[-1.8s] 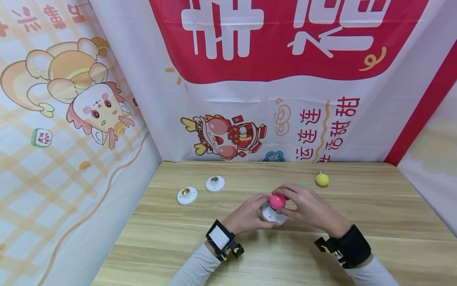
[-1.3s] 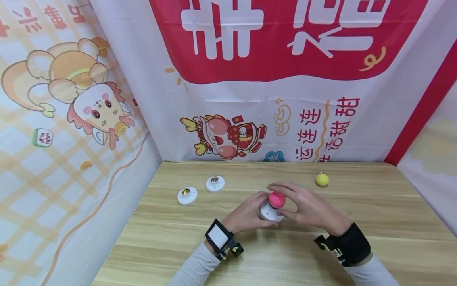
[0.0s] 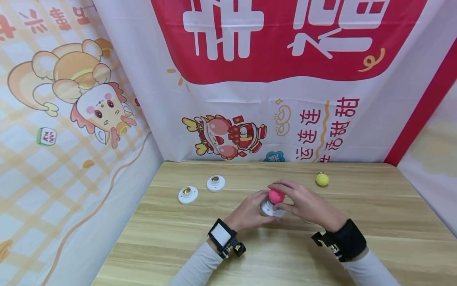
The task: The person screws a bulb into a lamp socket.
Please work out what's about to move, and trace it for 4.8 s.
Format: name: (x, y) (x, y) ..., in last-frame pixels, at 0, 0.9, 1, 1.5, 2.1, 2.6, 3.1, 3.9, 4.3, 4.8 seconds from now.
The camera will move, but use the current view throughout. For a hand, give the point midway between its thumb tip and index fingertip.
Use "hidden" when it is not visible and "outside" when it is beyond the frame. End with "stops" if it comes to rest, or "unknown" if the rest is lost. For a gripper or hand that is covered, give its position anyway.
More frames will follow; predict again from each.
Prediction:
pink light bulb: (276, 195) (275, 194) (276, 194) (276, 192) (277, 193) (281, 197) (284, 200) stops
white round lamp socket: (273, 208) (273, 208) (273, 208) (274, 205) (275, 205) (279, 208) (282, 211) (286, 212) stops
left hand: (275, 204) (275, 206) (276, 205) (276, 202) (272, 203) (276, 205) (278, 208) (281, 209) (279, 210) (260, 195)
right hand: (268, 197) (268, 197) (268, 197) (268, 194) (270, 195) (275, 198) (279, 202) (282, 202) (286, 194) (297, 183)

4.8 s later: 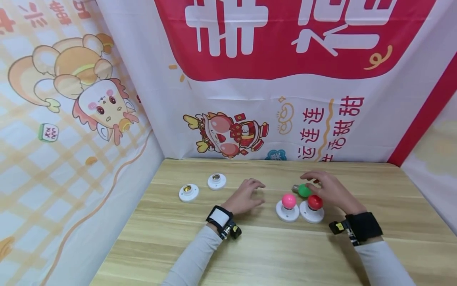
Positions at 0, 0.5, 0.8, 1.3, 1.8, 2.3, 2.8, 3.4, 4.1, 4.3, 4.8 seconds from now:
green light bulb: (303, 191) (303, 191) (303, 190) (302, 190) (305, 189) (306, 188) (306, 186) (310, 183) (307, 180) (306, 179) (302, 178)
white round lamp socket: (216, 181) (216, 181) (220, 180) (220, 181) (221, 182) (221, 183) (225, 183) (234, 185) (247, 190) (249, 191) (255, 193)
left hand: (261, 193) (231, 179) (224, 177) (221, 179) (221, 180) (220, 181) (223, 182) (233, 185) (245, 191) (248, 192) (253, 193)

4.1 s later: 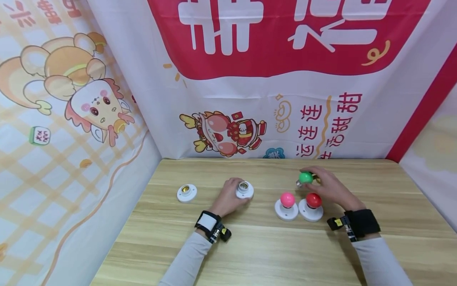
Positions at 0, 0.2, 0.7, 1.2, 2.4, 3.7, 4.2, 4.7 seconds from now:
green light bulb: (305, 179) (304, 178) (300, 177) (296, 178) (279, 184) (277, 189) stops
white round lamp socket: (244, 190) (246, 191) (253, 193) (258, 195) (272, 199) (274, 202) stops
left hand: (243, 190) (246, 191) (252, 192) (257, 195) (272, 198) (276, 200) stops
right hand: (297, 178) (296, 178) (292, 178) (288, 180) (272, 185) (270, 192) stops

